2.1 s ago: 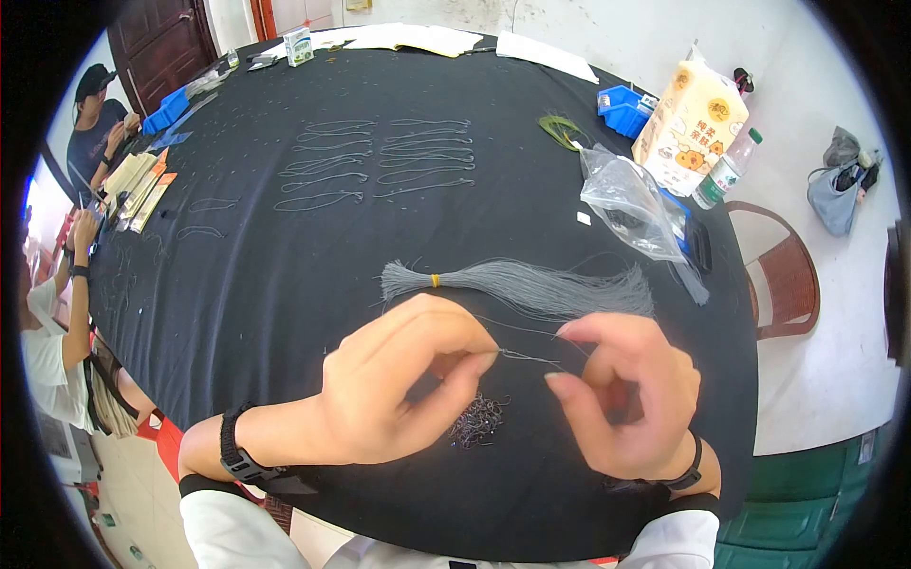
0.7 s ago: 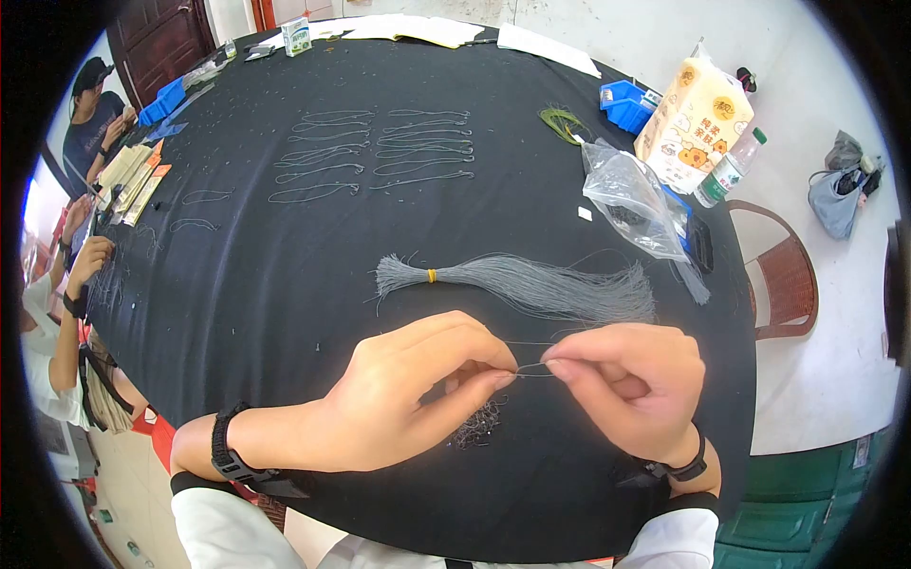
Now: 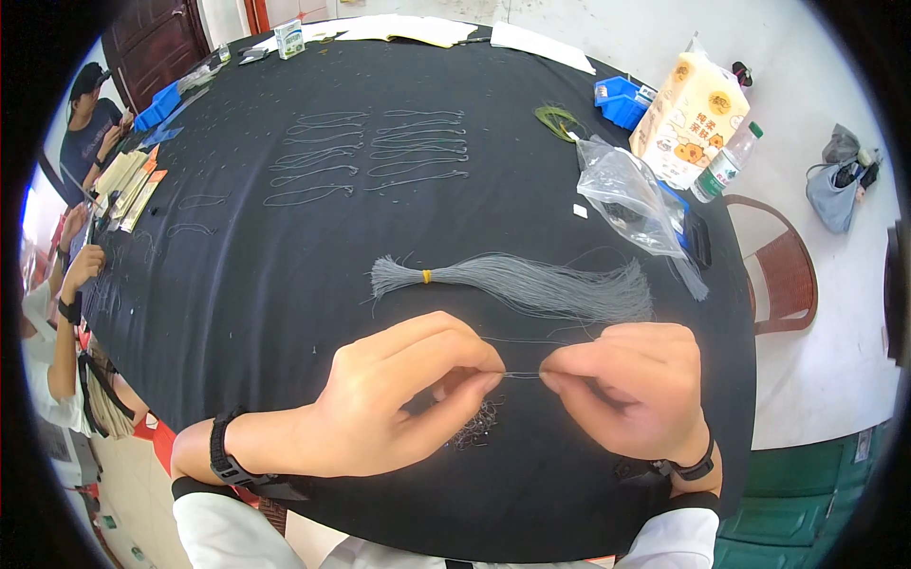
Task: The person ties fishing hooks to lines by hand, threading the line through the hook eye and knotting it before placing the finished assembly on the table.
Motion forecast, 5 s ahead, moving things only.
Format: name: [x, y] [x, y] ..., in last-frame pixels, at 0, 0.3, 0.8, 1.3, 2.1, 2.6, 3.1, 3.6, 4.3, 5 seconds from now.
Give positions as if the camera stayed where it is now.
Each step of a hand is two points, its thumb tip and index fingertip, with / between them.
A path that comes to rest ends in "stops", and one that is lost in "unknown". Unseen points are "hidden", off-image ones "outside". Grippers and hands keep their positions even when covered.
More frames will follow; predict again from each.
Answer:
gray fishing line strand: [522, 374] [519, 377] [515, 380] [508, 374] [526, 378] [508, 385] [508, 386] [508, 388] [518, 380] [528, 370]
right hand: [553, 376]/[557, 364] [546, 383]/[537, 362] [516, 394]/[510, 385] [520, 384]/[511, 376] [529, 375]/[520, 338] [517, 387]/[510, 382] [518, 385]/[513, 384] [518, 388]/[517, 385] [535, 374]/[529, 368] [561, 335]/[524, 343]

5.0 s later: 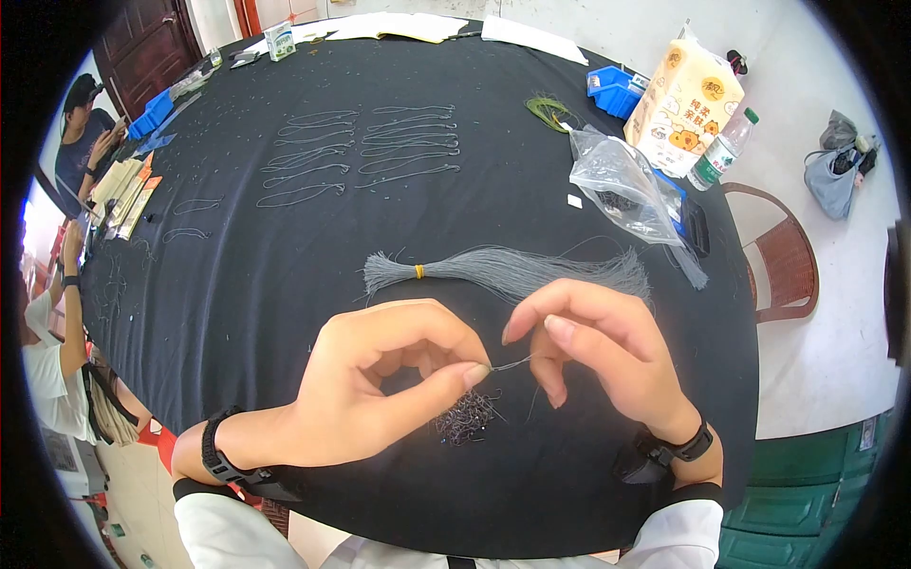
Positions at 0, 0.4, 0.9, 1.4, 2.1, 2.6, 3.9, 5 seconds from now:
gray fishing line strand: [517, 363] [491, 347] [497, 355] [489, 334] [513, 360] [512, 345] [494, 361] [496, 370]
small metal fishing hook: [494, 368] [483, 346] [486, 352] [481, 334] [495, 361] [500, 368] hidden hidden
left hand: [467, 380]/[475, 365] [464, 345]/[466, 345] [468, 344]/[481, 353] [461, 333]/[465, 332] [460, 365]/[478, 355] [465, 372]/[481, 362] [456, 364]/[472, 355] [459, 371]/[473, 358]
right hand: [550, 326]/[513, 335] [518, 352]/[494, 348] [519, 356]/[491, 352] [504, 355]/[489, 353] [519, 393]/[514, 375] [523, 380]/[524, 363] [492, 396]/[487, 382] [494, 398]/[485, 383]

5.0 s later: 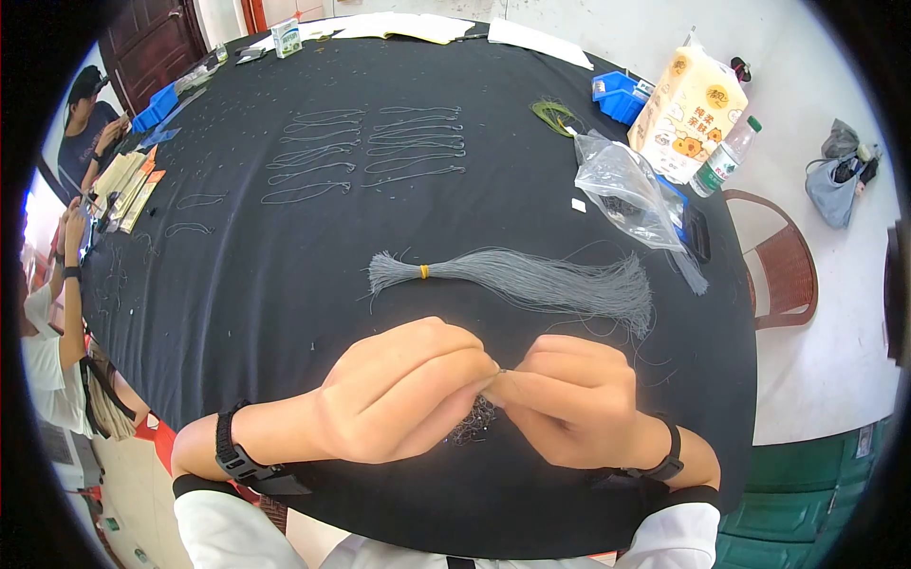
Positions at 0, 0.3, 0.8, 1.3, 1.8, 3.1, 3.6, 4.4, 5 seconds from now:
gray fishing line strand: [504, 370] [500, 368] [513, 362] [520, 379] [527, 414] [514, 371] [506, 394] [510, 387] [508, 394]
small metal fishing hook: hidden hidden hidden hidden hidden [523, 406] [506, 395] [507, 383] [509, 396]
left hand: [467, 371]/[483, 358] [462, 370]/[480, 358] [477, 389]/[493, 378] [482, 401]/[496, 389] [473, 401]/[492, 394] [478, 406]/[498, 395] [466, 386]/[487, 380] [463, 384]/[484, 370] [473, 386]/[488, 383]
right hand: [501, 398]/[493, 383] [520, 404]/[510, 383] [545, 391]/[533, 362] [542, 373]/[540, 356] [511, 394]/[511, 382] [542, 372]/[537, 360] [499, 417]/[486, 403] [503, 415]/[496, 403] [507, 394]/[503, 380]

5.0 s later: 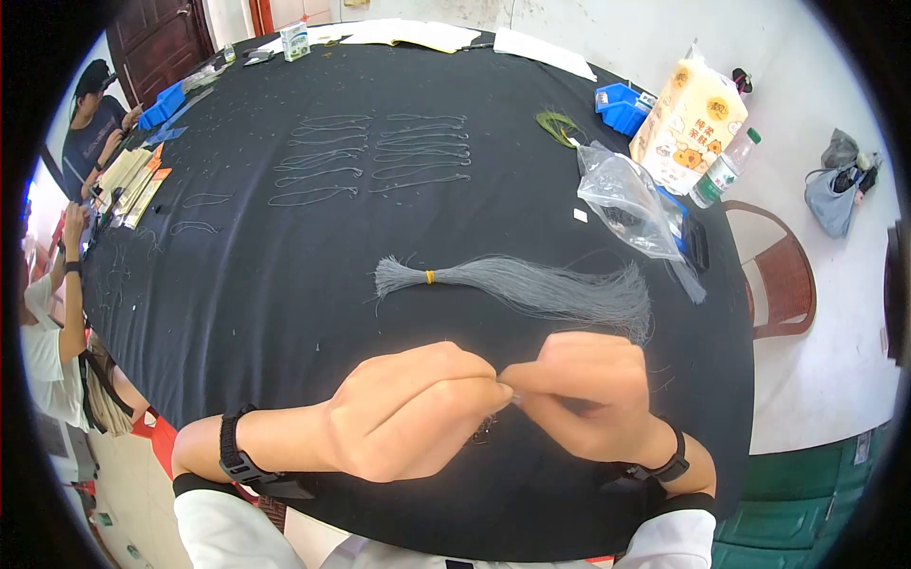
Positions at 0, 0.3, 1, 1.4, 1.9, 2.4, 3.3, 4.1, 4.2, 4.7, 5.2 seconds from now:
gray fishing line strand: [514, 394] [524, 394] [509, 384] [504, 361] [509, 367] [509, 356] [509, 362] [596, 278] [605, 279] [499, 308] [492, 336]
small metal fishing hook: [515, 395] [514, 385] hidden hidden hidden [519, 356] hidden hidden hidden hidden [488, 336]
left hand: [480, 386]/[496, 382] [476, 382]/[497, 376] [479, 380]/[495, 371] [465, 364]/[480, 355] [483, 365]/[498, 354] [478, 370]/[503, 340] [487, 362]/[489, 356] [485, 336]/[485, 340] [483, 339]/[484, 343] [468, 327]/[464, 319] [468, 342]/[475, 326]
right hand: [512, 395]/[509, 381] [516, 421]/[510, 405] [491, 384]/[477, 372] [508, 352]/[477, 324] [519, 376]/[513, 367] [539, 362]/[517, 353] [521, 354]/[513, 354] [776, 225]/[768, 191] [793, 220]/[790, 195] [718, 223]/[717, 195] [505, 339]/[500, 338]

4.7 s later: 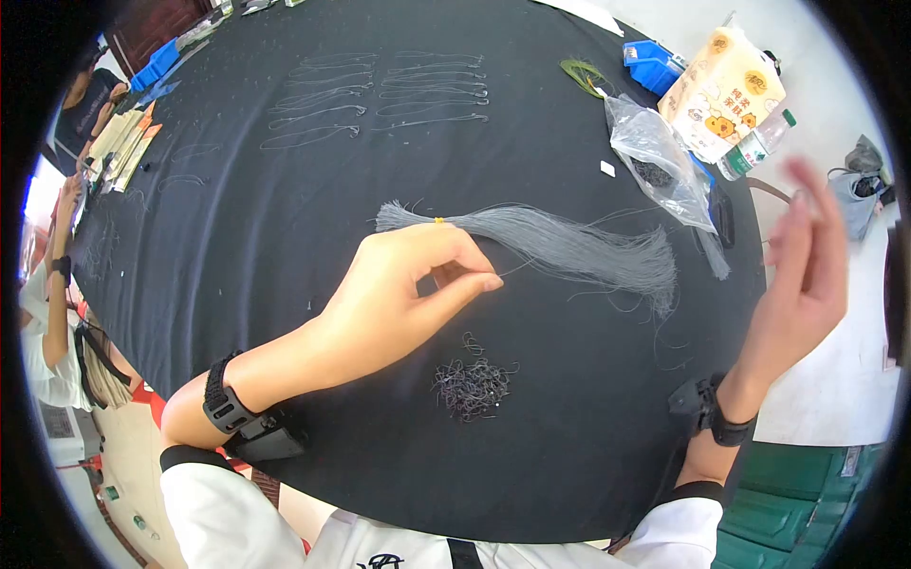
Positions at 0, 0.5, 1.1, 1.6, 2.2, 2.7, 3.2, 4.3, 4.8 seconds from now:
gray fishing line strand: [524, 266] [514, 300] [516, 312] [519, 310] [517, 311] [521, 307] [523, 310] [526, 324] [535, 329]
small metal fishing hook: hidden [510, 299] [514, 310] [517, 309] [516, 309] [520, 306] [521, 310] [521, 322] [528, 327]
left hand: [486, 287]/[482, 277] [485, 306]/[495, 288] [480, 309]/[497, 296] [483, 306]/[501, 296] [487, 314]/[502, 304] [492, 303]/[505, 296] [493, 306]/[506, 299] [491, 308]/[505, 302] [477, 332]/[505, 303]
right hand: [780, 202]/[779, 171] [529, 304]/[522, 302] [530, 318]/[514, 312] [535, 316]/[527, 307] [529, 317]/[533, 307] [531, 316]/[525, 313] [531, 314]/[527, 316] [541, 324]/[526, 318] [545, 339]/[533, 334]

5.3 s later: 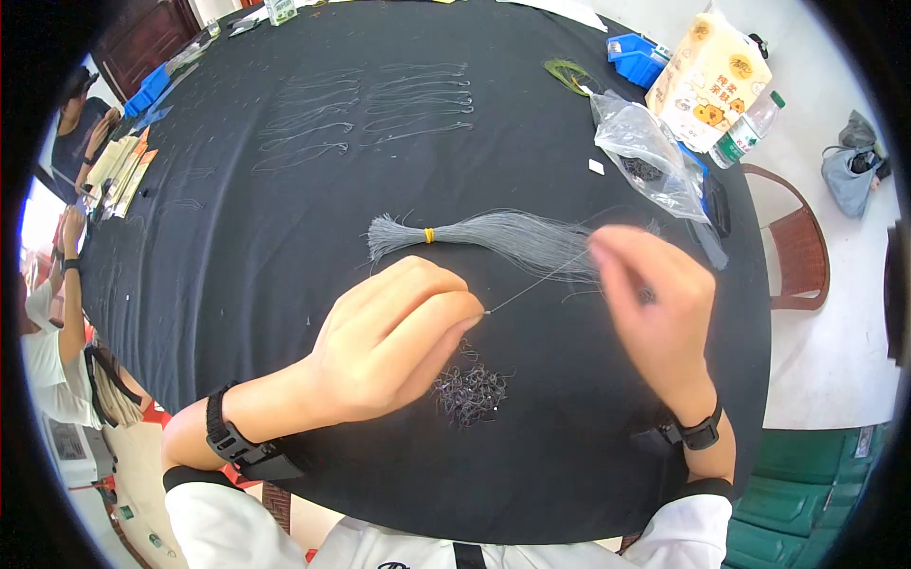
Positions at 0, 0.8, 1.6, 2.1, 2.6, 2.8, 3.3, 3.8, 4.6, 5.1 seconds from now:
gray fishing line strand: [538, 282] [527, 309] [504, 292] [468, 298] [442, 305] [445, 306] [482, 322] [509, 287] [507, 276] [493, 284]
small metal fishing hook: [485, 314] hidden hidden hidden [435, 312] [438, 312] [481, 324] [481, 316] [480, 326] [482, 334]
left hand: [456, 319]/[472, 308] [484, 331]/[503, 277] [441, 318]/[445, 312] [440, 305]/[436, 291] [411, 272]/[422, 258] [422, 278]/[430, 263] [467, 335]/[469, 314] [461, 326]/[463, 309] [460, 334]/[468, 320] [462, 339]/[470, 325]
right hand: [604, 255]/[602, 243] [546, 309]/[532, 305] [552, 284]/[545, 230] [487, 300]/[488, 301] [455, 302]/[451, 294] [456, 304]/[456, 297] [490, 324]/[494, 316] [498, 321]/[496, 313] [498, 331]/[491, 320] [494, 338]/[483, 335]

